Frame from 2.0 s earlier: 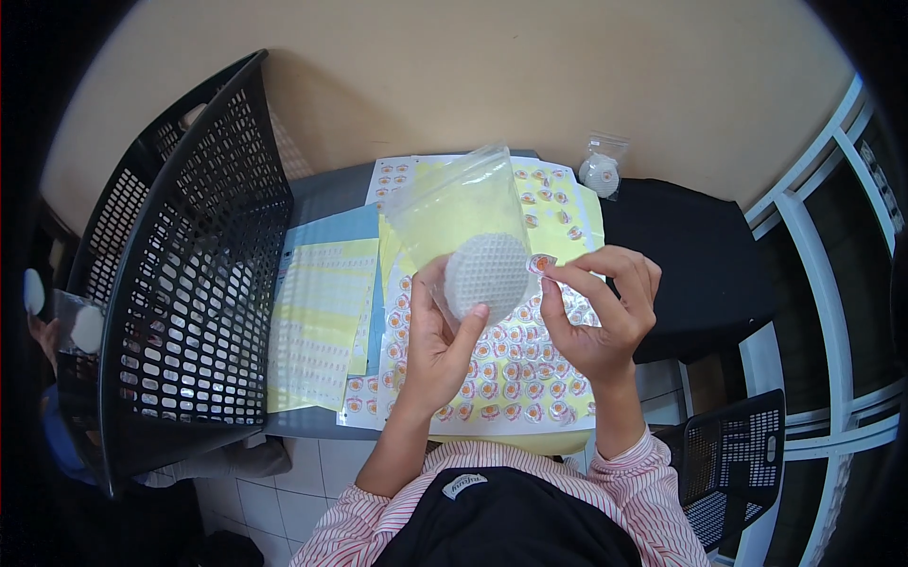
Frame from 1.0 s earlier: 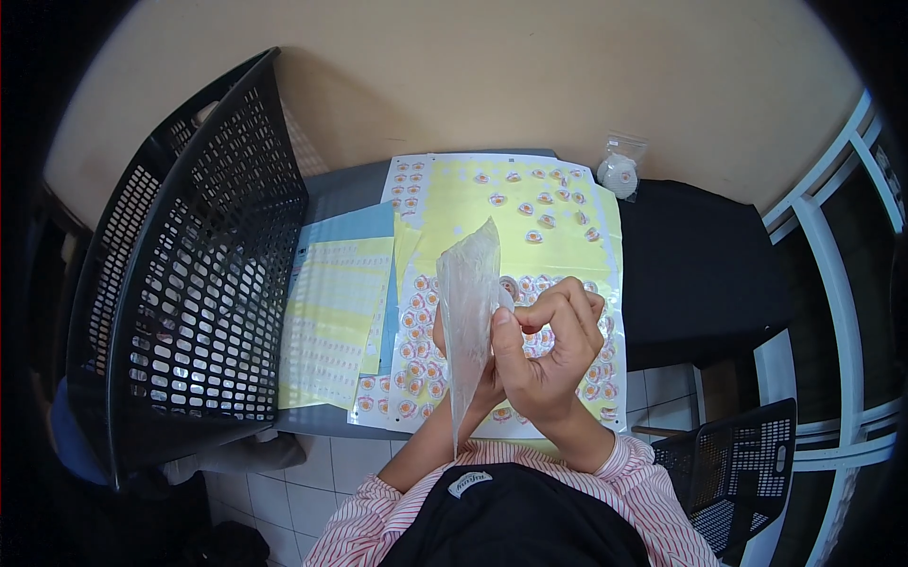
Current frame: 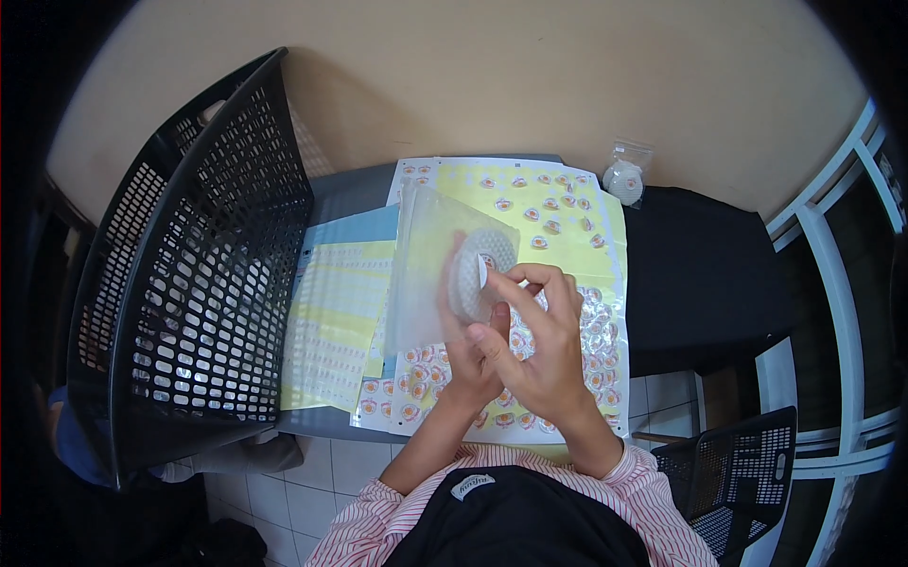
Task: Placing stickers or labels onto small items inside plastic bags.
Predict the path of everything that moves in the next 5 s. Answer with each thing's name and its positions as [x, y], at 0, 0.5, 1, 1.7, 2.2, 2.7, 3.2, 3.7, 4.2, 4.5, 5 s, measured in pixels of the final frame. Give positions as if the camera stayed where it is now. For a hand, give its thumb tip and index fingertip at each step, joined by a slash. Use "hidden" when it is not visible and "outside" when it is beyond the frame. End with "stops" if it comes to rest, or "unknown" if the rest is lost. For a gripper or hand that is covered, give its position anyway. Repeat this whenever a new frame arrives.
clear zip bag with round white pads: [454, 269] [466, 278] [470, 270] [465, 257] [464, 262] [472, 265] [492, 262] [537, 281] [394, 324] [352, 426] [343, 444]
round orange and pink logo sticker: [485, 269] [510, 279] [510, 282] [503, 276] [503, 280] [499, 285] [508, 287] [549, 306] hidden hidden hidden
left hand: [508, 309]/[456, 254] [507, 317]/[460, 258] [497, 324]/[458, 260] [496, 315]/[459, 249] [502, 323]/[468, 256] [494, 300]/[476, 257] [488, 279]/[494, 262] [537, 298]/[536, 282] [404, 337]/[404, 321] [350, 438]/[344, 419] [348, 466]/[337, 442]
right hand: [480, 328]/[497, 283] [507, 303]/[520, 278] [522, 302]/[517, 275] [519, 304]/[523, 297] [512, 303]/[514, 296] [583, 311]/[570, 318] [707, 312]/[710, 312] [597, 310]/[648, 251] [414, 338]/[446, 237] [380, 397]/[342, 343] [328, 337]/[335, 305]

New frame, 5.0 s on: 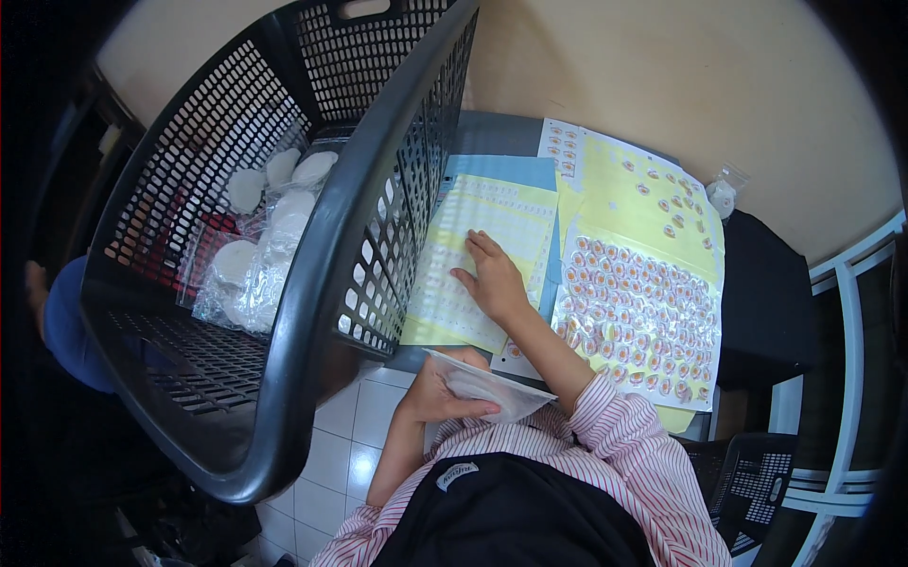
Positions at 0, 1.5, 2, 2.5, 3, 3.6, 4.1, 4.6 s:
clear zip bag with round white pads: [490, 388] [584, 252] [625, 252] [633, 256] [683, 268] [740, 227] [708, 197] [705, 196]
round orange and pink logo sticker: hidden hidden hidden hidden [717, 289] [737, 233] [707, 208] [706, 206]
small white rectangular label: hidden hidden [647, 244] [653, 244] [682, 240] [742, 200] [704, 177] [701, 174]
left hand: [492, 413]/[481, 386] [612, 295]/[585, 218] [650, 306]/[632, 226] [662, 305]/[648, 226] [704, 296]/[692, 218] [649, 295]/[614, 247] [552, 333]/[505, 313] [553, 343]/[501, 325]
right hand: [456, 272]/[470, 240] [611, 243]/[614, 238] [652, 248]/[657, 242] [661, 243]/[684, 230] [716, 296]/[738, 256] [742, 242]/[742, 237] [710, 217]/[718, 214] [708, 216]/[716, 212]

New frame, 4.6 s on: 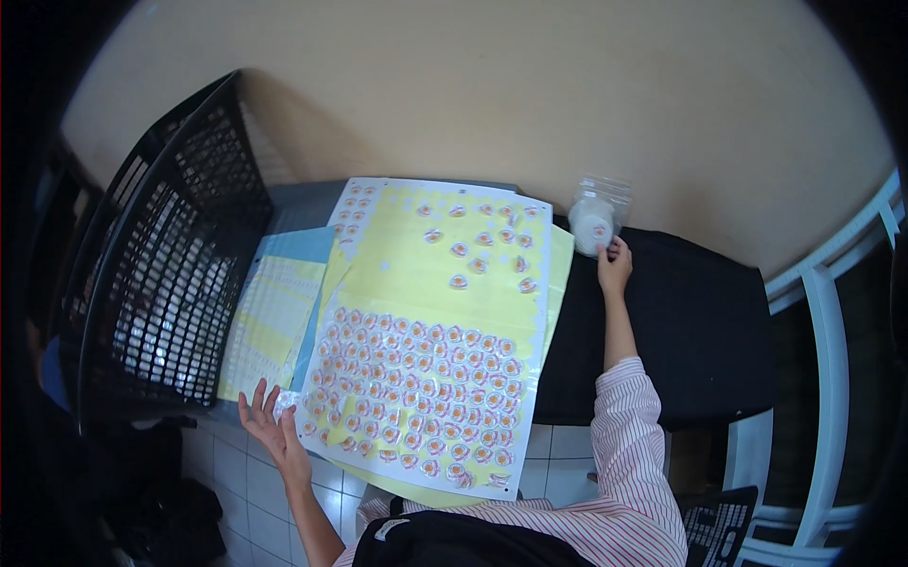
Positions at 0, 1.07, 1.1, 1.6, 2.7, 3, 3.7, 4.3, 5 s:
large black perforated plastic basket: [167, 262] [174, 282] [181, 285] [183, 307] [166, 273] stops
clear zip bag with round white pads: hidden hidden hidden hidden [73, 220] [115, 267] [292, 408] [258, 392] [228, 375]
left hand: [284, 409]/[241, 390] [64, 289]/[63, 274] [73, 282]/[74, 266] [128, 325]/[143, 292] unknown
right hand: [600, 245]/[614, 238] [129, 147]/[136, 119] [110, 167]/[117, 141] [118, 259]/[121, 237] [56, 222]/[79, 174] [124, 302]/[134, 244] [280, 393]/[288, 350] [261, 367]/[262, 360] [233, 358]/[238, 353]

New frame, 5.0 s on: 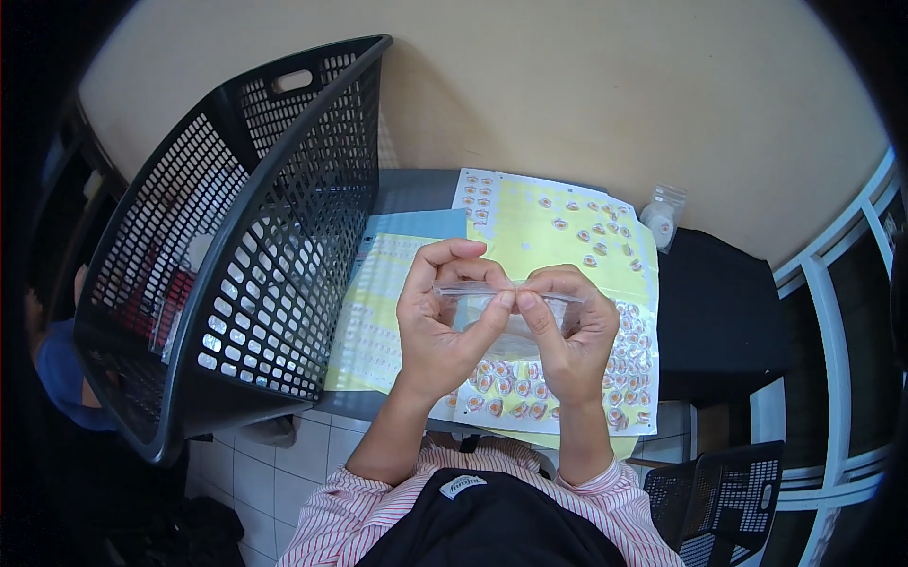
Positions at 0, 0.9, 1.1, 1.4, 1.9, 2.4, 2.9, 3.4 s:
clear zip bag with round white pads: [508, 318] [558, 312] [584, 310] [609, 312] [605, 312] [578, 300] [524, 309] [528, 298]
left hand: [510, 298]/[476, 247] [560, 294]/[512, 217] [580, 294]/[542, 227] [610, 293]/[572, 238] [600, 290]/[553, 239] [528, 283]/[466, 228] [515, 293]/[460, 225] [517, 279]/[483, 215]
right hand: [520, 297]/[526, 291] [569, 296]/[577, 290] [597, 294]/[601, 286] [629, 293]/[628, 288] [641, 283]/[618, 286] [625, 280]/[606, 272] [532, 290]/[532, 292] [542, 288]/[544, 279]

